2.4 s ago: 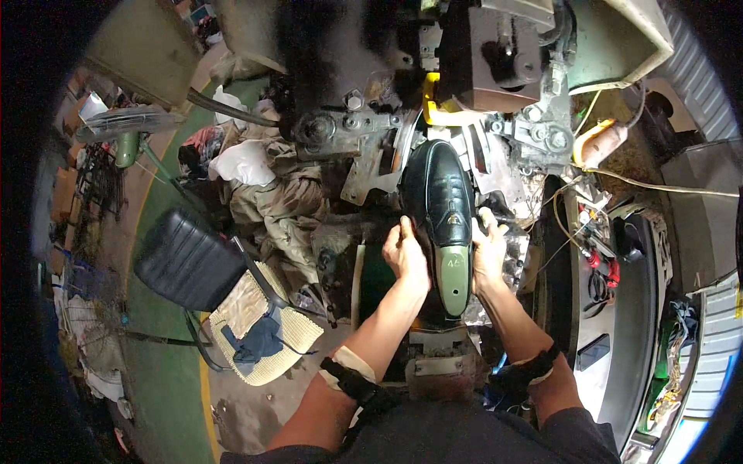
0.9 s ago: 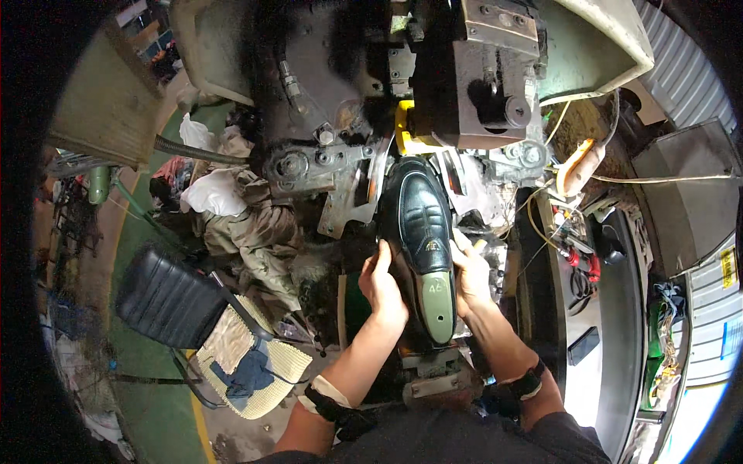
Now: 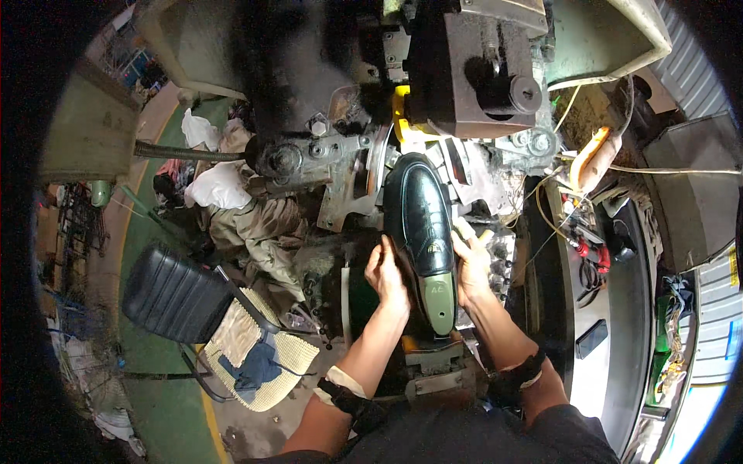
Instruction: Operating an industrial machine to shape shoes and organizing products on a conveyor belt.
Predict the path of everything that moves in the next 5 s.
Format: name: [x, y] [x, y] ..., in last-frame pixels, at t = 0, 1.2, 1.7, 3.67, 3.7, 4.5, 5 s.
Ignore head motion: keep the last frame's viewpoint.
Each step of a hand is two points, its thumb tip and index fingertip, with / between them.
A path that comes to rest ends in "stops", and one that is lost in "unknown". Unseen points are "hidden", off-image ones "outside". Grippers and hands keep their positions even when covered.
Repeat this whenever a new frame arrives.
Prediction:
black loafer with gold emblem on green last: [427, 238] [428, 235] [427, 236] [433, 239] [433, 239] [432, 259] [432, 259]
black leather shoe upper on green last: hidden hidden hidden hidden hidden [349, 368] [425, 392]
left hand: [382, 236]/[393, 247] [386, 234]/[397, 238] [385, 236]/[393, 244] [389, 252]/[391, 243] [392, 255]/[394, 247] [362, 376]/[355, 348] [312, 303]/[341, 287]
right hand: [453, 234]/[454, 218] [456, 237]/[457, 224] [453, 235]/[458, 219] [462, 254]/[446, 244] [462, 255]/[449, 244] [458, 349]/[467, 318] [456, 446]/[507, 389]

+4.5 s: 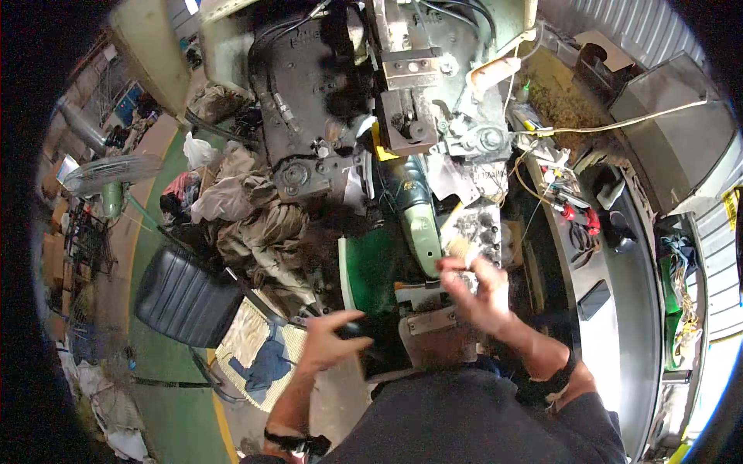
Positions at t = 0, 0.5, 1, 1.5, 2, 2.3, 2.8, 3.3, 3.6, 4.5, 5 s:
black leather shoe upper on green last: [349, 331] [409, 308] [580, 337] [636, 408] [632, 376] [621, 370] [611, 367] [619, 366] [640, 348] [605, 305] [633, 324]
rusty lasting pliers: [586, 258] [586, 258] [586, 258] [586, 258] [586, 258] [586, 258] [586, 258] [586, 258] [586, 258] [584, 249] [643, 352]
left hand: [362, 338]/[354, 311] [307, 225]/[330, 216] [568, 271]/[566, 273] [589, 334]/[582, 330] [619, 408]/[645, 392] [608, 387]/[630, 362] [597, 378]/[625, 348] [604, 375]/[634, 341] [627, 365]/[648, 335] [593, 336]/[614, 277] [626, 334]/[646, 306]
right hand: [443, 284]/[446, 251] [452, 379]/[486, 297] [584, 379]/[617, 344] [639, 418]/[637, 413] [643, 405]/[646, 409] [604, 395]/[635, 382] [595, 391]/[628, 379] [611, 389]/[628, 377] [634, 364]/[656, 357] [578, 252]/[594, 243] [643, 354]/[632, 355]

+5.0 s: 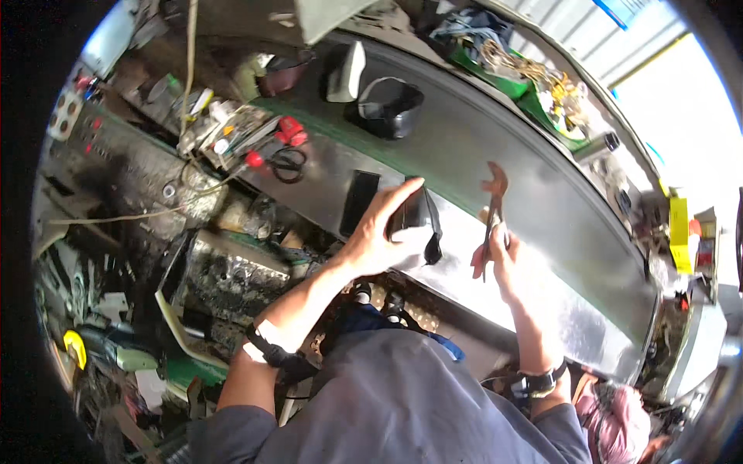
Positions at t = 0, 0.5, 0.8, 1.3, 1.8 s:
black leather shoe upper on green last: [417, 223] [446, 224] [442, 227] [441, 240] [434, 242]
rusty lasting pliers: [495, 213] [451, 252] [447, 256] [451, 268] [444, 269]
left hand: [421, 240]/[418, 179] [436, 206]/[451, 181] [433, 203]/[456, 198] [467, 212]/[470, 224] [457, 211]/[462, 222]
right hand: [491, 224]/[478, 230] [461, 280]/[480, 241] [465, 283]/[478, 242] [469, 303]/[491, 249] [481, 297]/[473, 273]

